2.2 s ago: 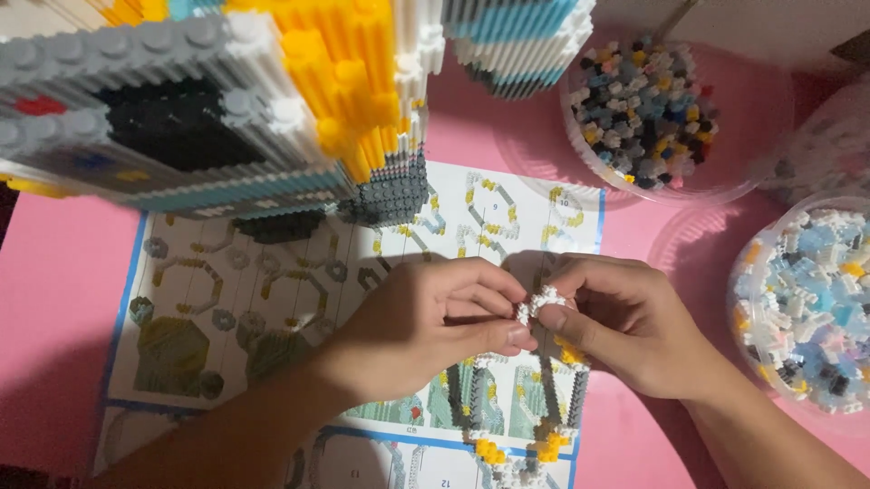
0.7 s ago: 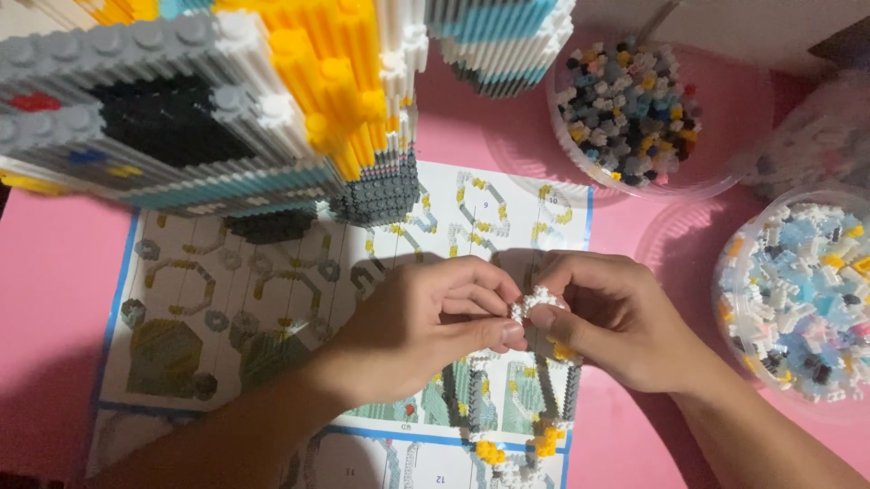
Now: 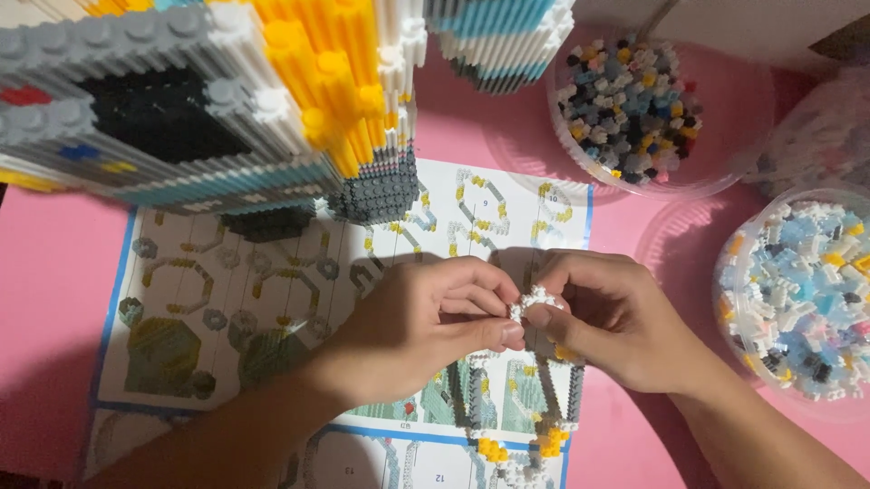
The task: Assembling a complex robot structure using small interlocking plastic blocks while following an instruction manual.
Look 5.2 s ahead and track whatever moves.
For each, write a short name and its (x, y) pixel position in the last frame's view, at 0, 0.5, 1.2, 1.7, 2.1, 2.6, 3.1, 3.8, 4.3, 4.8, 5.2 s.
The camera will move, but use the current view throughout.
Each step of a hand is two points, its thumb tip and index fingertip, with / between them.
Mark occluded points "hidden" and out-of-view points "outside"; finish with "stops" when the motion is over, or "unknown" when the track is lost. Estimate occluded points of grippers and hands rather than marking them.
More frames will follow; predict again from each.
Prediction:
white, grey and yellow block ring assembly: (526, 387) (525, 392) (509, 391) (517, 402) (553, 426) (562, 439) (551, 438) (527, 385) (535, 396) (525, 385) (522, 385)
left hand: (518, 336)/(516, 309) (524, 331)/(511, 326) (510, 313)/(509, 325) (512, 324)/(498, 332) (653, 264)/(669, 235) (595, 101)/(599, 115) (728, 241)/(739, 259) (507, 333)/(518, 318) (502, 325)/(510, 316) stops
right hand: (533, 309)/(541, 324) (534, 319)/(535, 329) (539, 313)/(541, 338) (553, 319)/(548, 335) (544, 335)/(594, 350) (551, 331)/(603, 359) (563, 334)/(540, 348) (534, 340)/(530, 318) (531, 345)/(526, 333) (530, 333)/(529, 321) (533, 331)/(530, 324)

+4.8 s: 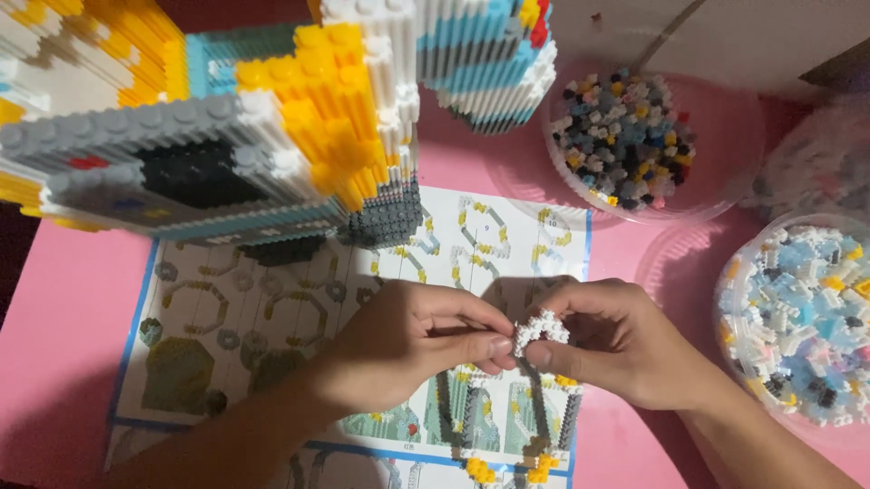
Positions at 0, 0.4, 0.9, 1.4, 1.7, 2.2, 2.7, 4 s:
left hand: (502, 346)/(514, 336) (500, 349)/(513, 338) (503, 357)/(514, 317) (504, 361)/(517, 320) (505, 364)/(518, 328) (502, 365)/(515, 328) (504, 361)/(516, 333) (500, 363)/(471, 334)
right hand: (530, 353)/(529, 341) (532, 351)/(529, 344) (530, 353)/(525, 345) (519, 355)/(521, 350) (520, 356)/(527, 352) (513, 355)/(524, 359) (515, 357)/(516, 351) (522, 356)/(520, 344)

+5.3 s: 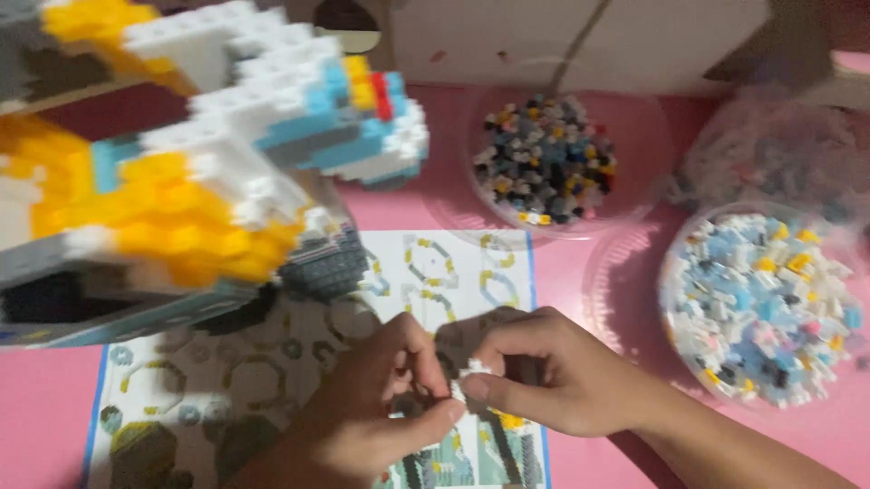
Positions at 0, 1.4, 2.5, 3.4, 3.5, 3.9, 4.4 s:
white, grey and yellow block ring assembly: (487, 428) (522, 477) (498, 422) stops
small yellow block: hidden (764, 419) (466, 357) (460, 368) (462, 369) (466, 378) (469, 376)
left hand: (455, 401)/(425, 390) (769, 447)/(750, 408) (449, 365)/(472, 333) (458, 386)/(473, 355) (457, 384)/(473, 362) (460, 391)/(466, 381) (463, 391)/(470, 379)
right hand: (467, 385)/(497, 397) (524, 372)/(524, 389) (493, 359)/(487, 352) (487, 382)/(483, 355) (489, 374)/(482, 351) (487, 374)/(482, 357) (488, 363)/(488, 355)

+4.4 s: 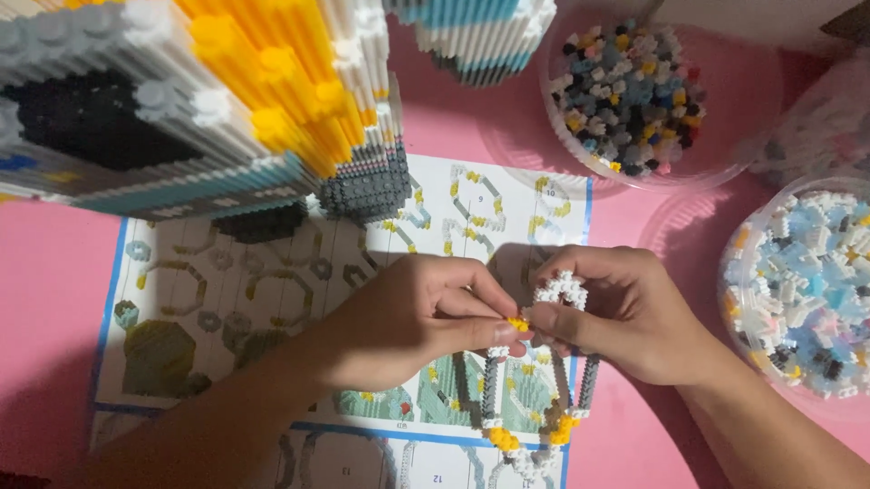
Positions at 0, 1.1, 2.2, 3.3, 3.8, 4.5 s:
white, grey and yellow block ring assembly: (541, 378) (531, 365) (527, 361) stops
small yellow block: (518, 323) (513, 312) (511, 311) (512, 304) stops
left hand: (513, 337)/(515, 326) (507, 327)/(512, 316) (498, 317)/(506, 316) (502, 316)/(514, 296) stops
right hand: (536, 313)/(535, 305) (534, 308)/(534, 301) (535, 302)/(543, 304) (529, 297)/(533, 291) (534, 293)/(541, 295) (534, 292)/(541, 301)

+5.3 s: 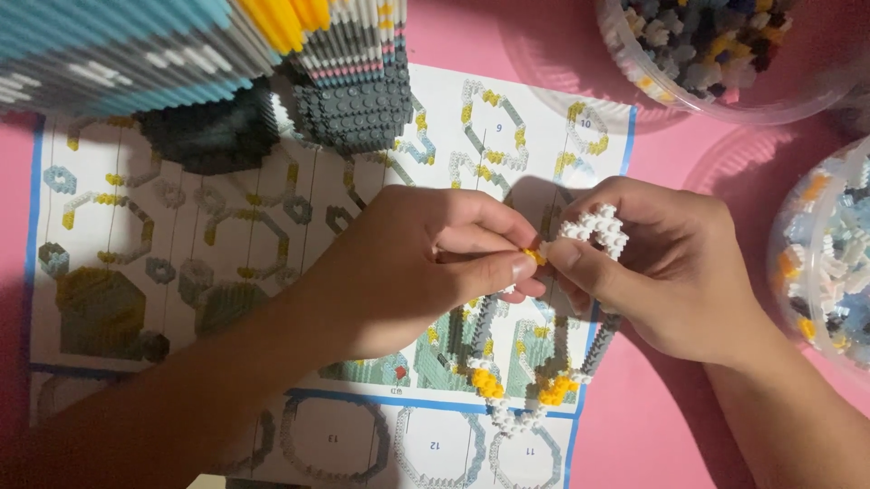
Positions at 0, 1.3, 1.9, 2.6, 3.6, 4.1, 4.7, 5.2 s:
small yellow block: (534, 257) (545, 240) (537, 228) (528, 214) (536, 217) (539, 253) (545, 252) (546, 251)
left hand: (526, 269)/(533, 250) (537, 253)/(562, 218) (536, 266)/(549, 257) (536, 238)/(532, 216) (530, 231)/(544, 213) (537, 265)/(554, 226) (531, 263)/(549, 232) (547, 268)/(561, 226)
right hand: (555, 249)/(567, 250) (574, 240)/(574, 242) (563, 246)/(564, 241) stops

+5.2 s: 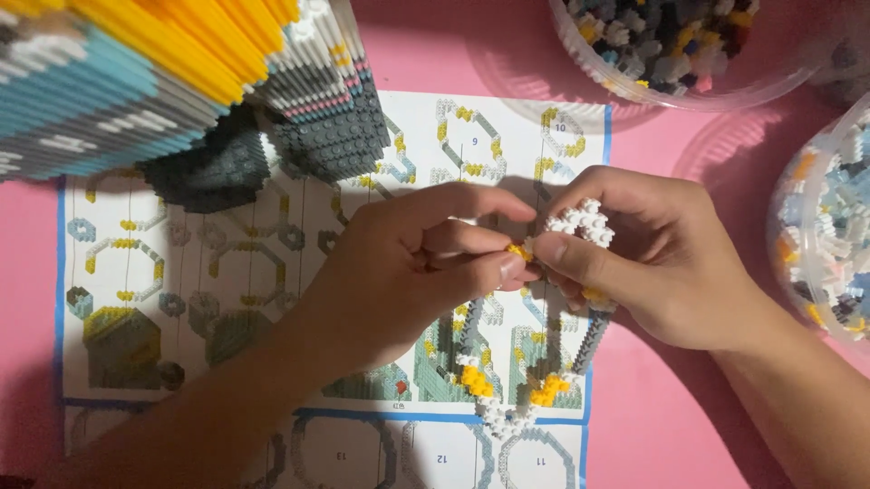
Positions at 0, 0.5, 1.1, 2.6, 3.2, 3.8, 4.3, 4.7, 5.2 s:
white, grey and yellow block ring assembly: (533, 326) (533, 326) (536, 329) (536, 330) (537, 332) (567, 353) (550, 337) (540, 339) (552, 339)
small yellow block: (519, 251) (518, 254) (520, 251) (526, 254) (514, 237) (466, 238) (493, 249) (507, 251) (513, 275)
left hand: (519, 268)/(535, 226) (514, 272)/(536, 219) (519, 264)/(540, 230) (521, 269)/(535, 234) (507, 251)/(524, 236) (487, 263)/(460, 244) (509, 271)/(523, 229) (494, 267)/(511, 242) (512, 290)/(515, 280)
right hand: (545, 248)/(547, 242) (541, 243)/(547, 245) (537, 242)/(549, 249) (551, 239)/(551, 247) (564, 236)/(560, 243) (571, 288)/(571, 292) (564, 262)/(559, 272) (558, 247)/(552, 253) (545, 255)/(540, 251)

